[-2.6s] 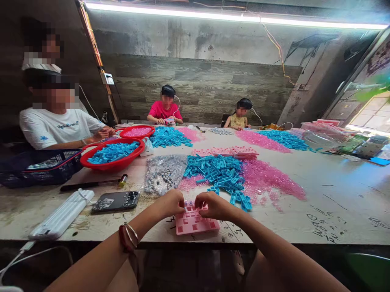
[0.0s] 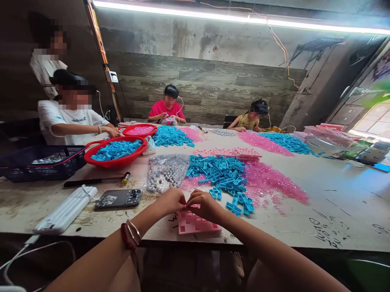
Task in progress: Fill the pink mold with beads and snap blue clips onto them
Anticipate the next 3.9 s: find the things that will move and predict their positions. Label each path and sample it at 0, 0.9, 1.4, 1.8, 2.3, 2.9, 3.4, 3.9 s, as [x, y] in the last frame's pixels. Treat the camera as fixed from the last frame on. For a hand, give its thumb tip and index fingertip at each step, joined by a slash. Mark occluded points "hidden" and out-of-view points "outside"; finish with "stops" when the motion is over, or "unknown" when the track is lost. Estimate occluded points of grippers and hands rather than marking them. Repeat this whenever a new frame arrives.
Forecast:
black smartphone: [119, 199] [125, 196] [126, 185] [123, 190] [123, 190] [124, 190] [119, 193] [119, 193]
left hand: [186, 208]/[185, 209] [121, 209]/[134, 190] [127, 181]/[126, 183] [123, 179]/[124, 182] [125, 198]/[123, 181] [125, 197]/[121, 182] [184, 207]/[183, 205] [186, 211]/[185, 209]
right hand: [186, 209]/[185, 211] [189, 212]/[186, 210] [189, 212]/[187, 210] [190, 211]/[187, 210] [189, 211]/[187, 210] [189, 211]/[187, 210] [196, 203]/[193, 200] [200, 203]/[197, 202]

